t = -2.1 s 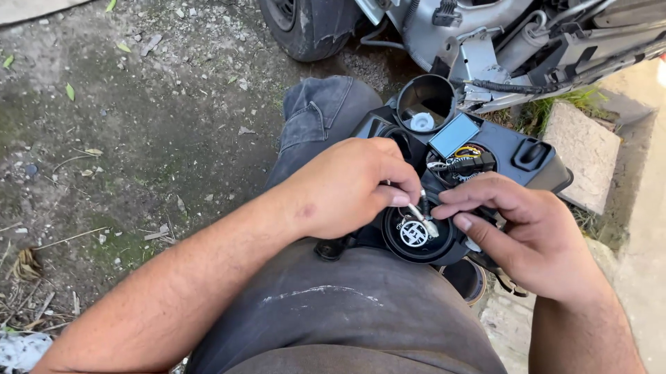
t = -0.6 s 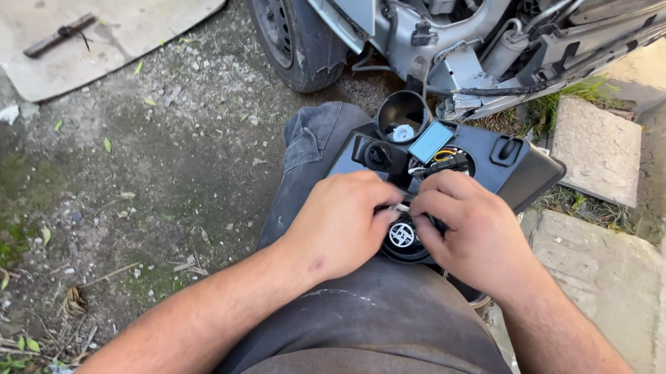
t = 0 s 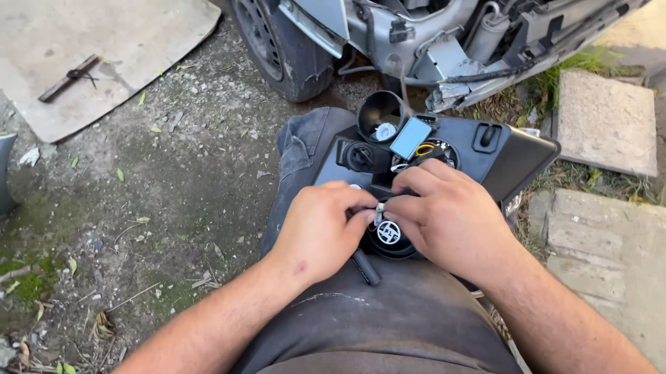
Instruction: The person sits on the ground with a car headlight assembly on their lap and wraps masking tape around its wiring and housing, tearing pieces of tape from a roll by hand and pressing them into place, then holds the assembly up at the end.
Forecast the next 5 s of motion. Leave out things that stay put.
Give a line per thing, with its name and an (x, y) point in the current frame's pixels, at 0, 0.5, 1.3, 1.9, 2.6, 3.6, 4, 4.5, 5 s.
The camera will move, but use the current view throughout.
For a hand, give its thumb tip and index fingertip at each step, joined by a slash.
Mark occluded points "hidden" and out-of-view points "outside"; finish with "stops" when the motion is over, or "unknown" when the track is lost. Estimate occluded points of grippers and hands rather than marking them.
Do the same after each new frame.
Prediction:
small black LED driver box with wires: (365, 267) (363, 265) (358, 264) (382, 261) (377, 242) (334, 230) (337, 275) (331, 242) (326, 250)
left hand: (364, 217)/(373, 209) (362, 221)/(369, 212) (357, 213)/(361, 211) (357, 247)/(371, 228) (361, 238)/(366, 223) (349, 222)/(363, 207) (354, 265)/(352, 262) (354, 239)/(350, 232) (354, 242)/(372, 216)
right hand: (395, 215)/(395, 211) (403, 219)/(398, 214) (399, 220)/(388, 208) (404, 224)/(394, 210) (401, 231)/(393, 213) (411, 221)/(399, 199) (412, 217)/(385, 203) (401, 207)/(393, 204) (396, 209)/(401, 207)

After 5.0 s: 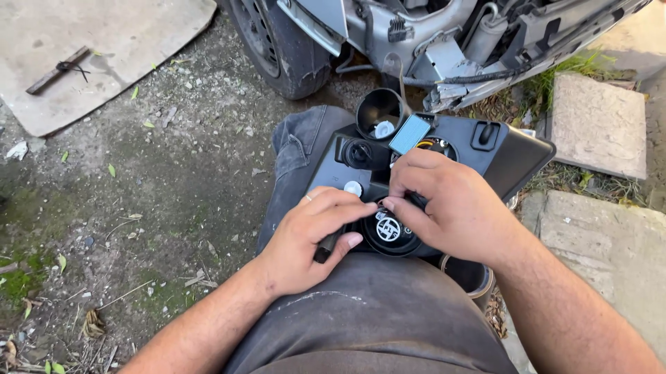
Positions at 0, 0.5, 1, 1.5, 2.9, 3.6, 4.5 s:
small black LED driver box with wires: (327, 246) (344, 226) (347, 220) (342, 227) (326, 203) (319, 195) (340, 231)
left hand: (354, 239)/(372, 213) (355, 220)/(374, 208) (364, 218)/(371, 209) (352, 224)/(361, 212) (367, 199)/(354, 202) (359, 197)/(345, 191) (366, 228)/(358, 221)
right hand: (396, 206)/(401, 204) (411, 222)/(413, 218) (409, 221)/(401, 206) (394, 219)/(387, 209) (406, 210)/(417, 206) (422, 213)/(414, 175) (403, 215)/(402, 193)

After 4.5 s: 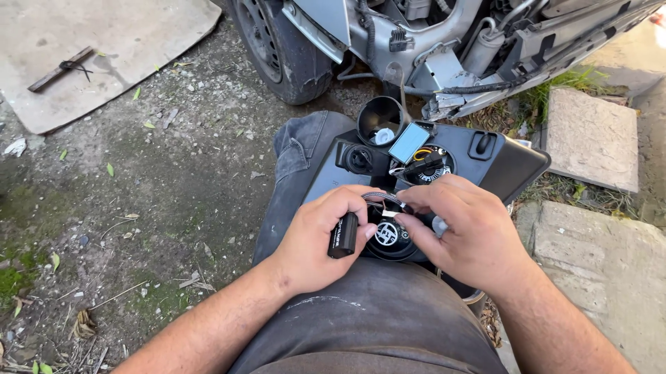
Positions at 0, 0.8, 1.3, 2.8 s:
small black LED driver box with wires: (342, 235) (344, 240) (324, 238) (341, 234)
left hand: (367, 233)/(360, 225) (368, 234)/(362, 222) (348, 252)/(361, 207) (348, 231)/(362, 206)
right hand: (404, 221)/(404, 199) (397, 212)/(390, 196) (411, 223)/(401, 207) (397, 227)/(388, 207)

